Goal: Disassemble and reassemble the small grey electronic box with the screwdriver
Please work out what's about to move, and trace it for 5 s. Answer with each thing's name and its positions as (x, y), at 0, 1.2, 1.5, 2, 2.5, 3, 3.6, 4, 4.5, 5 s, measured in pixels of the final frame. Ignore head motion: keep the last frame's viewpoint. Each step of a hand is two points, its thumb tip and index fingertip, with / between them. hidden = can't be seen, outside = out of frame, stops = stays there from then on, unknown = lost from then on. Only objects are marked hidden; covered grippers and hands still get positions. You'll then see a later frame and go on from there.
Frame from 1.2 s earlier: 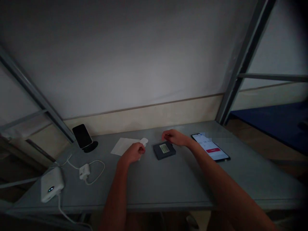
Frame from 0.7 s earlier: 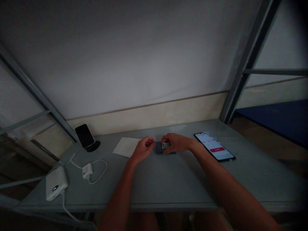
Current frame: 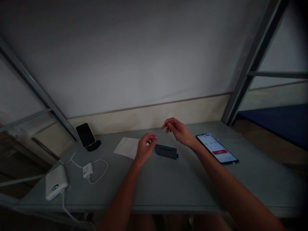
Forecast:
red-handled screwdriver: (169, 126) (160, 131) (160, 132) (159, 131) stops
left hand: (156, 139)/(156, 136) (158, 142)/(156, 135) (157, 142)/(157, 136) (158, 143)/(158, 137) (158, 143)/(158, 139) (157, 144)/(159, 140) (160, 149)/(158, 139) stops
right hand: (168, 124)/(165, 124) (163, 126)/(164, 127) (162, 126)/(163, 127) (160, 131)/(156, 124) (159, 133)/(154, 131) (159, 135)/(154, 132) (156, 133)/(152, 128) (157, 132)/(153, 131) (160, 132)/(157, 134) (158, 133)/(153, 132)

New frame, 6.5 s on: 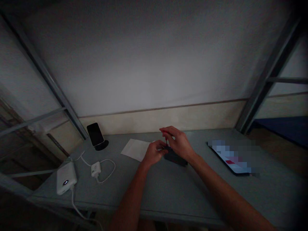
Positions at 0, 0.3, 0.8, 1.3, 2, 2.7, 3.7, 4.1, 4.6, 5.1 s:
red-handled screwdriver: (166, 137) (166, 137) (168, 134) (169, 136) (172, 134) (178, 131) (193, 128) (191, 128) stops
left hand: (168, 152)/(167, 147) (168, 153)/(167, 148) (170, 153)/(170, 147) (169, 152)/(171, 148) (169, 150)/(169, 146) (148, 147)/(149, 148) (177, 143)/(178, 143) (175, 137)/(174, 137) stops
right hand: (165, 133)/(159, 131) (166, 134)/(160, 135) (163, 134)/(163, 131) (168, 132)/(164, 128) (171, 129)/(168, 127) (179, 126)/(176, 124) (196, 125)/(193, 125) (193, 127)/(194, 127) stops

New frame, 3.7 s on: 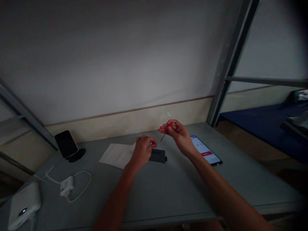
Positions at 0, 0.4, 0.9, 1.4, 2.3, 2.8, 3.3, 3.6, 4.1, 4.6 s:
red-handled screwdriver: (167, 129) (166, 130) (164, 131) (165, 131) (162, 136) (162, 136) (162, 137) stops
left hand: (156, 145)/(157, 145) (153, 139)/(152, 140) (154, 140)/(153, 140) (152, 138)/(152, 139) (164, 149)/(164, 150) (163, 150)/(165, 153) (160, 150)/(165, 151) (163, 157)/(166, 152) (163, 157)/(165, 149) (164, 156)/(164, 150)
right hand: (169, 126)/(168, 126) (166, 128)/(168, 128) (164, 131)/(167, 130) (165, 129)/(169, 129) (159, 138)/(161, 137) (160, 138)/(160, 138) (161, 139)/(156, 136) (160, 140)/(156, 138) (159, 140)/(157, 139) (161, 138)/(155, 136)

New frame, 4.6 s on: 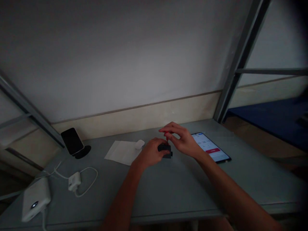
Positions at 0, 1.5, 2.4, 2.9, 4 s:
left hand: (169, 153)/(170, 146) (163, 143)/(163, 143) (162, 144)/(165, 144) (159, 142)/(165, 143) (164, 147)/(168, 146)
right hand: (167, 134)/(160, 133) (175, 125)/(171, 122) (171, 128)/(167, 126) (168, 130)/(164, 127) (167, 133)/(161, 131)

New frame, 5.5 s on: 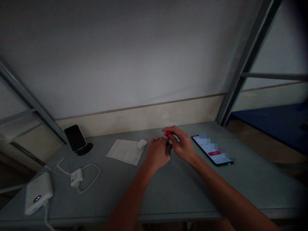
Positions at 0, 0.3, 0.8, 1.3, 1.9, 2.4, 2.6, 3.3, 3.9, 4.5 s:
right hand: (170, 135)/(163, 132) (168, 135)/(164, 133) (171, 133)/(168, 134) (171, 132)/(167, 132) (172, 130)/(171, 130) (172, 131)/(171, 131) (172, 131)/(171, 130) (170, 133)/(166, 131) stops

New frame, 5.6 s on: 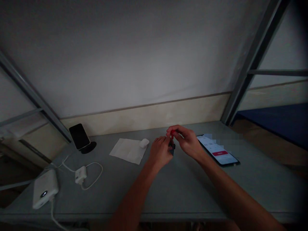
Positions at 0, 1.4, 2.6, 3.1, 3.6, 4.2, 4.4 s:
small grey electronic box: (173, 148) (172, 147) (163, 149) (175, 157) (176, 158) (176, 155) (176, 155)
red-handled screwdriver: (172, 135) (175, 130) (170, 133) (169, 134) (166, 135) stops
left hand: (169, 148)/(172, 145) (170, 144)/(172, 144) (156, 150)/(156, 142) (167, 152)/(171, 146) (169, 152)/(169, 145) stops
right hand: (172, 133)/(168, 134) (179, 126)/(177, 123) (171, 130)/(171, 126) (168, 134)/(168, 129) (166, 133)/(164, 134) (166, 132)/(162, 131) (166, 130)/(162, 131)

